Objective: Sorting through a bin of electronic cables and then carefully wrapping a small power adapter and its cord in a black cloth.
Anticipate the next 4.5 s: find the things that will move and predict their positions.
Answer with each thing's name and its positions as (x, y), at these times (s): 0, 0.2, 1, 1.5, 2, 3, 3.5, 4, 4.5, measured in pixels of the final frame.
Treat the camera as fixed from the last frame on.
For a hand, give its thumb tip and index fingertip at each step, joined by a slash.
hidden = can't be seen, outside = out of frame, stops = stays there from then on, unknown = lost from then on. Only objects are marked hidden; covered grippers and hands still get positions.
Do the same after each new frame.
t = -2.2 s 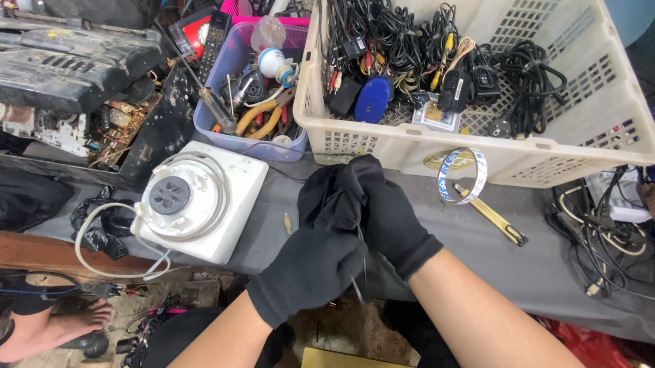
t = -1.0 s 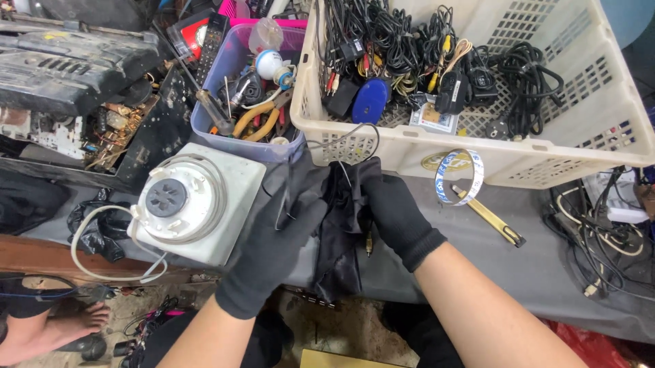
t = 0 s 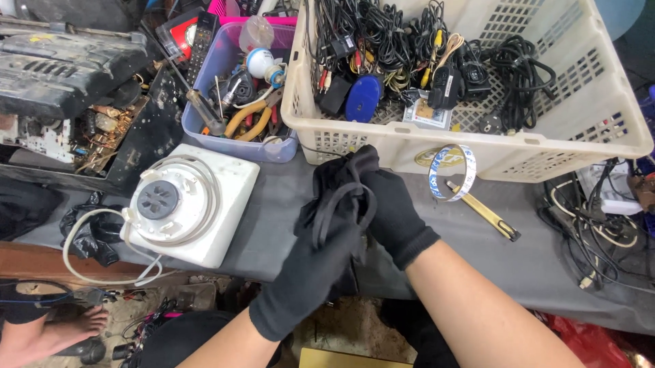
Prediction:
black cloth: (338, 189) (341, 196) (338, 213) (341, 187) (335, 197) (340, 222) (344, 183) (340, 184) (344, 190)
thin dark cable with metal plugs: (343, 210) (364, 243) (294, 218) (323, 213) (348, 245) (311, 211) (323, 245) (316, 230) (327, 224)
left hand: (346, 241)/(367, 230) (378, 263)/(365, 296) (263, 200)/(270, 221) (350, 213)/(340, 209) (372, 261)/(348, 285) (314, 194)/(319, 171) (373, 230)/(370, 213) (347, 222)/(349, 216) (353, 242)/(349, 263)
right hand: (359, 201)/(360, 199) (360, 196)/(362, 193) (350, 188)/(358, 177) (351, 193)/(358, 173) (352, 192)/(360, 185) (341, 185)/(336, 198) (349, 181)/(344, 190) (351, 189)/(353, 207) (365, 190)/(370, 186)

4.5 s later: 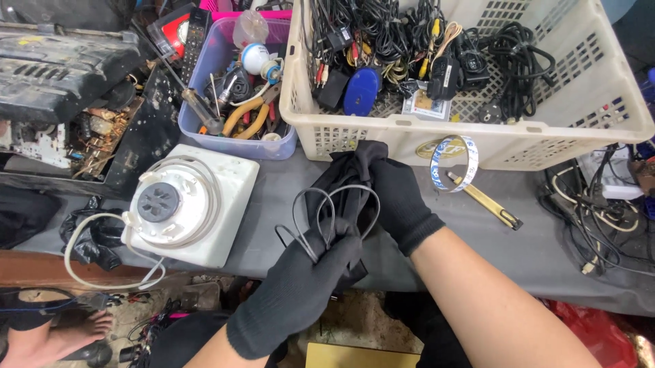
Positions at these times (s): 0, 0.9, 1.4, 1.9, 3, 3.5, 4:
black cloth: (343, 184) (333, 202) (335, 200) (333, 204) (342, 193) (360, 181) (363, 189)
thin dark cable with metal plugs: (327, 220) (335, 295) (273, 188) (278, 190) (294, 198) (285, 195) (292, 205)
left hand: (355, 238)/(352, 259) (74, 294)/(111, 307) (300, 195)/(295, 190) (319, 183)/(311, 174) (328, 180)/(321, 176) (294, 173)/(294, 151) (313, 185)/(317, 173)
right hand: (364, 183)/(369, 179) (346, 163)/(343, 168) (349, 165)/(337, 173) (352, 194)/(337, 204) (348, 191)/(342, 194) (348, 181)/(344, 177) (348, 184)/(344, 173)

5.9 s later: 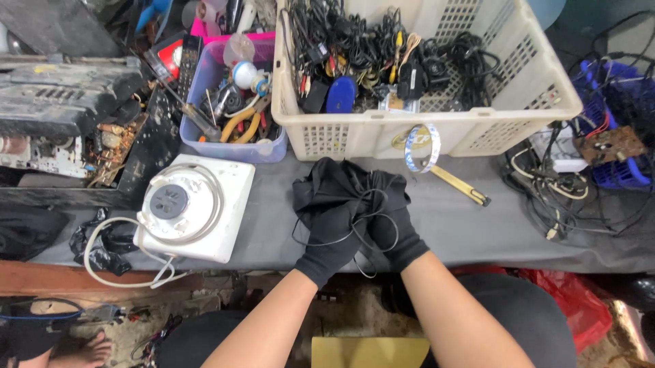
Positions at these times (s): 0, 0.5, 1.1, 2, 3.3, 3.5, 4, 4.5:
black cloth: (346, 186) (347, 189) (345, 189) (361, 194) (364, 190) (381, 192) (360, 198) (353, 199)
thin dark cable with metal plugs: (353, 223) (354, 220) (353, 220) (337, 216) (347, 221) (346, 219) (337, 215) (344, 221)
left hand: (366, 212)/(368, 214) (368, 205)/(359, 193) (365, 195)/(350, 179) (351, 206)/(336, 190) (359, 204)/(354, 197) (359, 203)/(351, 199) (355, 205)/(345, 206) (361, 210)/(351, 188)
right hand: (362, 188)/(367, 197) (358, 195)/(372, 195) (352, 189)/(356, 176) (340, 196)/(348, 196) (373, 206)/(379, 206) (389, 213)/(394, 213) (383, 220)/(388, 221) (379, 226)/(383, 224)

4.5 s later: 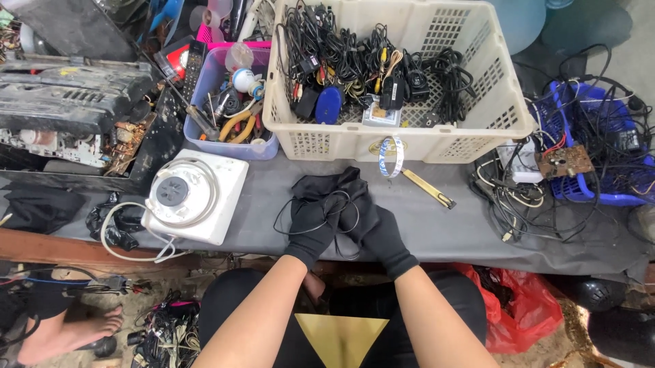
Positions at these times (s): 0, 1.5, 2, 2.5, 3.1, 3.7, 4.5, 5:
black cloth: (336, 196) (350, 194) (347, 189) (353, 192) (348, 193) (346, 193) stops
thin dark cable with metal plugs: (327, 215) (334, 221) (334, 219) (333, 225) stops
left hand: (345, 206)/(337, 185) (346, 207)/(331, 190) (347, 208)/(342, 193) (345, 211)/(331, 194) (349, 208)/(332, 197) (352, 208)/(335, 195) (354, 209)/(337, 194) (349, 215)/(341, 201)
right hand: (356, 221)/(360, 219) (364, 210)/(362, 201) (371, 200)/(365, 198) (369, 206)/(370, 197) (362, 214)/(359, 205) (367, 205)/(362, 195) (362, 204)/(360, 205) (363, 202)/(363, 205)

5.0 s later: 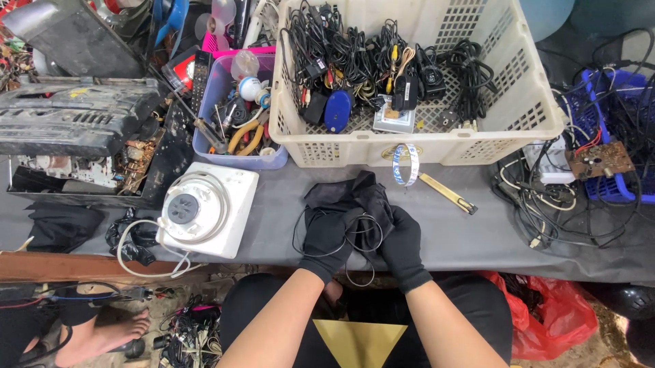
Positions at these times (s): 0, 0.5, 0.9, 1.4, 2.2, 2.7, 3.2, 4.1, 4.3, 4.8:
black cloth: (354, 202) (352, 203) (354, 204) (354, 200) (360, 201) (356, 201) (355, 198) (354, 209) (362, 220) (336, 197)
thin dark cable with metal plugs: (346, 237) (348, 239) (348, 239) (348, 236) (345, 232) (348, 234) (351, 230) (339, 219) (331, 222) (314, 229)
left hand: (363, 223)/(354, 208) (360, 221)/(351, 207) (360, 220)/(348, 209) (360, 218)/(346, 210) (364, 213)/(346, 210) (356, 219)/(344, 213) (357, 219)/(347, 207) (352, 198)/(334, 188) (344, 195)/(329, 184) (334, 189)/(317, 177)
right hand: (376, 211)/(376, 213) (364, 221)/(365, 216) (367, 220)/(367, 216) (372, 215)/(370, 211) (369, 220)/(374, 216) (366, 218)/(372, 207) (370, 214)/(373, 206) (377, 209)/(373, 208) (378, 206)/(368, 203) (352, 206)/(349, 208)

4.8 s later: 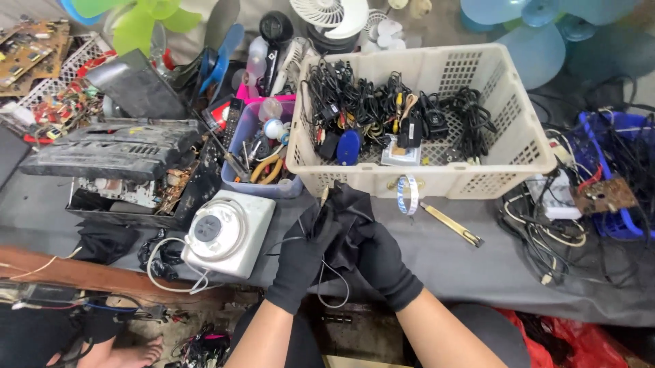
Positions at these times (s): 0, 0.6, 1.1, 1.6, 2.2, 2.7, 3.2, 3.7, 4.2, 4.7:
black cloth: (343, 220) (341, 209) (342, 224) (353, 216) (353, 224) (348, 223) (349, 228) (344, 235) (347, 229) (350, 226)
thin dark cable with metal plugs: (319, 245) (325, 236) (376, 269) (295, 237) (312, 240) (309, 242) (309, 221) (296, 215) (289, 215) (298, 214)
left hand: (338, 209)/(324, 199) (350, 208)/(345, 215) (396, 268)/(397, 249) (296, 223)/(313, 203) (331, 201)/(323, 206) (329, 215)/(326, 220) (312, 209)/(311, 202) (293, 197)/(298, 198) (299, 209)/(270, 199) (312, 218)/(313, 194)
right hand: (357, 229)/(354, 230) (338, 193)/(319, 194) (334, 200)/(322, 202) (331, 202)/(324, 205) (326, 216)/(324, 219) (328, 222)/(328, 226) (332, 224)/(333, 229) (343, 223)/(345, 230) (348, 218)/(351, 226) (352, 215)/(359, 218)

